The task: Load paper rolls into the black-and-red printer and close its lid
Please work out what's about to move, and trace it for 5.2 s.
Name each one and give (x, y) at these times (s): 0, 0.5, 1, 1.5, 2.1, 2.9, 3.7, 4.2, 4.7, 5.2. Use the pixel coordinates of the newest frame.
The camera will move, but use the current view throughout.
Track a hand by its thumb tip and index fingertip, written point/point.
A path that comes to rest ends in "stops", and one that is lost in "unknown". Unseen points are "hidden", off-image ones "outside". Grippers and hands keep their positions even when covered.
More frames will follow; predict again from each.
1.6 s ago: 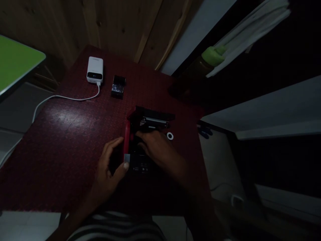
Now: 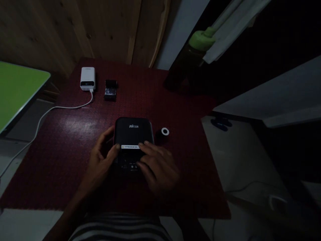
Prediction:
black paper roll with white ends: hidden hidden hidden hidden hidden (131, 141) (160, 161) (161, 161) hidden hidden
black paper roll with white ends: (164, 133) (164, 133) (164, 133) (164, 133) (164, 133) (164, 133) (164, 133) (167, 134) (132, 143) (129, 137)
left hand: (122, 142)/(116, 128) (115, 147)/(114, 133) (115, 151)/(114, 136) (115, 151)/(114, 135) (114, 153)/(114, 135) (120, 160)/(113, 135) (117, 158)/(112, 136) (117, 159)/(112, 136) stops
right hand: (142, 159)/(137, 162) (155, 163)/(156, 149) (152, 171)/(150, 156) (158, 163)/(155, 154) (156, 153)/(149, 146) (132, 143)/(127, 141) (161, 168)/(160, 153) (162, 136)/(164, 130) (143, 148)/(132, 143) (137, 138)/(128, 140)

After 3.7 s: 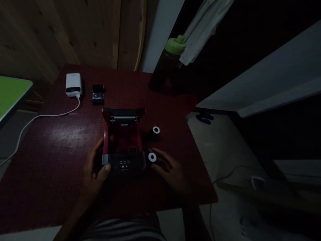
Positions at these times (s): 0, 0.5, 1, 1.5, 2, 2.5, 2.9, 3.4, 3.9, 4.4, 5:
black paper roll with white ends: (155, 132) (155, 132) (120, 143) (119, 138) hidden hidden hidden hidden hidden hidden hidden
left hand: (108, 160)/(103, 139) (109, 161)/(103, 139) (110, 160)/(104, 139) (111, 162)/(104, 138) (111, 161)/(104, 138) (107, 158)/(104, 137) (98, 110)/(105, 107) (110, 137)/(103, 121) (111, 147)/(105, 132) (104, 150)/(101, 135) (108, 154)/(104, 137)
right hand: (153, 165)/(151, 151) (151, 134)/(153, 129) (133, 147)/(122, 143) (128, 139)/(119, 142) (127, 141)/(110, 141) (127, 154)/(121, 160) (130, 156)/(122, 159) (132, 161)/(123, 162) (130, 162)/(124, 154) (138, 161)/(133, 148) (142, 164)/(147, 147)

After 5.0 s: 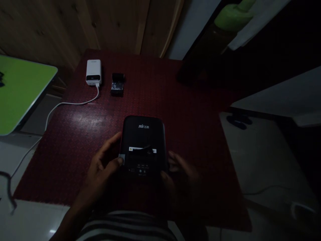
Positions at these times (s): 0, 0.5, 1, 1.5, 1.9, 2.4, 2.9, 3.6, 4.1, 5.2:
black paper roll with white ends: hidden hidden hidden hidden hidden hidden (172, 165) (172, 165) (181, 170) hidden
black paper roll with white ends: hidden hidden hidden hidden hidden (136, 136) (180, 143) (184, 137) stops
left hand: (124, 154)/(120, 133) (124, 152)/(121, 133) (125, 165)/(120, 136) (125, 165)/(120, 135) (126, 165)/(120, 136) (126, 164)/(120, 135) (126, 164)/(120, 136) (124, 162)/(119, 135) (125, 163)/(120, 136) (119, 153)/(115, 130)
right hand: (160, 169)/(168, 151) (161, 168)/(168, 153) (156, 141)/(143, 137) (142, 137)/(133, 133) (142, 138)/(132, 134) (141, 139)/(133, 134) (176, 146)/(175, 134) (184, 147)/(187, 136) (179, 171)/(176, 161) (144, 155)/(132, 152)

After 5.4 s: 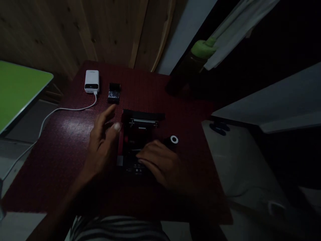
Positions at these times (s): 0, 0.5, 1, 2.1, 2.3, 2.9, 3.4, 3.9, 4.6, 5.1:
black paper roll with white ends: hidden hidden hidden hidden hidden hidden hidden (135, 140) (170, 167) (166, 167)
left hand: (119, 123)/(117, 109) (127, 143)/(119, 128) (127, 144)/(120, 132) (120, 154)/(117, 137) (119, 154)/(117, 137) (122, 154)/(120, 136) (125, 170)/(117, 141) (126, 170)/(117, 140) (123, 167)/(116, 139) (122, 167)/(116, 140)
right hand: (139, 158)/(134, 160) (141, 163)/(139, 166) (141, 164)/(139, 165) (151, 176)/(155, 160) (151, 175)/(155, 159) (153, 175)/(156, 158) (137, 143)/(130, 140) (137, 142)/(130, 140) (168, 171)/(165, 160) (182, 160)/(180, 150)

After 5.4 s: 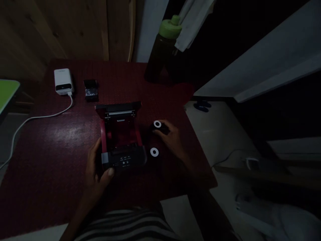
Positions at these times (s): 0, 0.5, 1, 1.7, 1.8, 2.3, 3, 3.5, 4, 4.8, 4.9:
black paper roll with white ends: (156, 126) (122, 138) hidden hidden hidden hidden hidden hidden hidden hidden hidden
left hand: (111, 165)/(99, 140) (112, 166)/(101, 140) (113, 167)/(100, 140) (95, 116)/(99, 106) (95, 107)/(103, 109) (111, 143)/(103, 129) (107, 154)/(102, 138) (108, 152)/(104, 137) (107, 152)/(103, 136) (117, 166)/(102, 139) (117, 167)/(102, 139)
right hand: (153, 130)/(153, 123) (133, 141)/(122, 137) (125, 136)/(117, 140) (129, 148)/(121, 152) (129, 150)/(121, 153) (130, 157)/(123, 156) (151, 156)/(149, 145) (137, 165)/(144, 148) (137, 164)/(143, 148) (121, 133)/(115, 136) (121, 133)/(116, 135)

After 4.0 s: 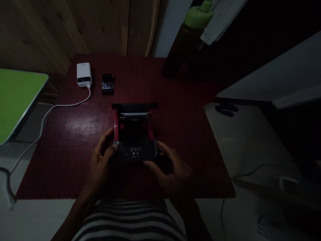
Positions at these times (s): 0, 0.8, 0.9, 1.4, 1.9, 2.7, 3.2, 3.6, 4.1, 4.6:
black paper roll with white ends: (164, 150) (164, 150) (164, 150) (164, 150) (164, 150) (164, 150) (130, 130) (134, 131) hidden hidden
black paper roll with white ends: hidden hidden hidden (129, 127) (172, 126) (168, 127) stops
left hand: (119, 140)/(115, 126) (127, 155)/(114, 128) (127, 156)/(115, 128) (126, 155)/(115, 127) (124, 154)/(113, 127) (125, 154)/(114, 127) (127, 155)/(114, 127) (128, 157)/(113, 127) (121, 151)/(113, 126) (112, 101)/(116, 108)
right hand: (147, 156)/(154, 142) (133, 125)/(127, 127) (133, 126)/(127, 127) (136, 131)/(129, 128) (167, 129)/(171, 122) (164, 154)/(161, 145) (137, 131)/(129, 132) (136, 130)/(130, 133) (134, 139)/(128, 144) (140, 145)/(130, 147)

